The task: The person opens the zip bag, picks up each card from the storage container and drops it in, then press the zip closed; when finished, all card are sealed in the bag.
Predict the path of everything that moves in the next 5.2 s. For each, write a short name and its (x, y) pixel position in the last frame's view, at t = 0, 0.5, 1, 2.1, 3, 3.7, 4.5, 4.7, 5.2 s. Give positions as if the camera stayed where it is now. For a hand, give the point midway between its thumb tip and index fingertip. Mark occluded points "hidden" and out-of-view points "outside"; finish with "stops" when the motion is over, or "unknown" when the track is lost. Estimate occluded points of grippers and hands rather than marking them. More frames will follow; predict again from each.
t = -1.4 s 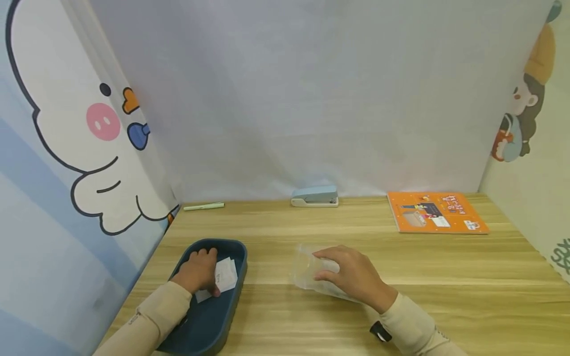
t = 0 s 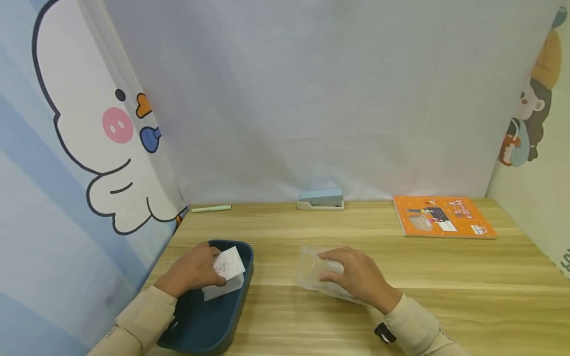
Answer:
white card with butterfly drawing: (226, 265) (245, 263) (268, 266) (284, 271) (296, 272) (311, 276) hidden hidden hidden
left hand: (224, 264) (241, 261) (264, 261) (278, 268) (277, 260) (294, 270) (268, 269) (257, 268) (237, 261)

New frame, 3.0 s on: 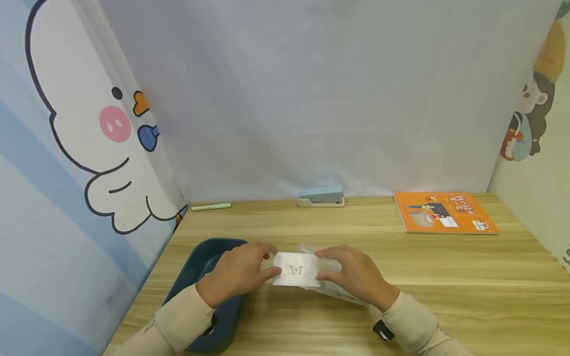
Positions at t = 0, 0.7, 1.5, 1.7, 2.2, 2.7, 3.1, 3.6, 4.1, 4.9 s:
white card with butterfly drawing: (297, 270) (311, 274) hidden hidden hidden hidden hidden hidden hidden hidden
left hand: (277, 259) (295, 268) (269, 267) (257, 266) (237, 260) (230, 265) (225, 273) (224, 279) (221, 276) (224, 271)

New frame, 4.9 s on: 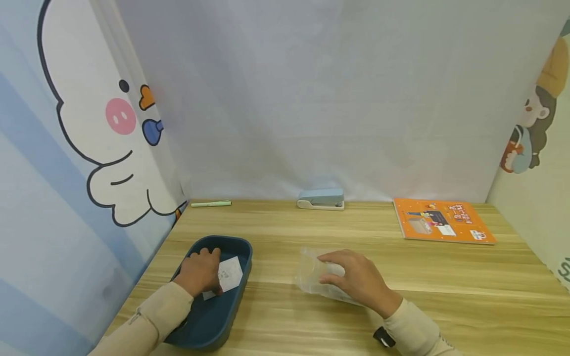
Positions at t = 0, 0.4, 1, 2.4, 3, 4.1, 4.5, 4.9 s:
white card with small drawing: (225, 276) (226, 275) (224, 259) (278, 268) (288, 272) (298, 275) (308, 278) hidden
left hand: (221, 269) (221, 271) (219, 261) (269, 271) (278, 274) (274, 277) (285, 279) (278, 271)
right hand: (314, 264) (313, 264) (313, 263) (311, 263) (309, 263) (305, 264) stops

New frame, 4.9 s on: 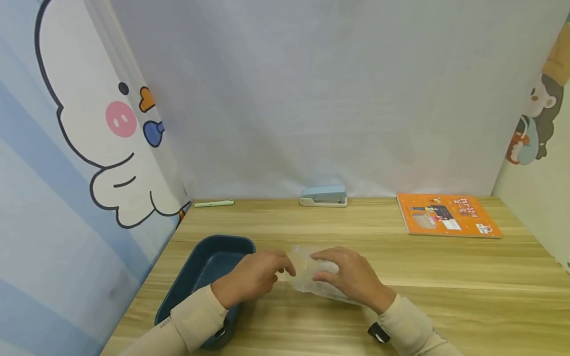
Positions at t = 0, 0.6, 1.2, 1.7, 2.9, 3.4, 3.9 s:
translucent zip bag: (321, 277) (321, 287) (315, 270) (315, 265) (318, 267) (314, 265) hidden
left hand: (281, 270) (293, 263) (293, 252) (294, 243) (298, 240) (295, 244) unknown
right hand: (306, 262) (303, 266) (305, 255) (308, 238) (300, 238) (318, 236) unknown

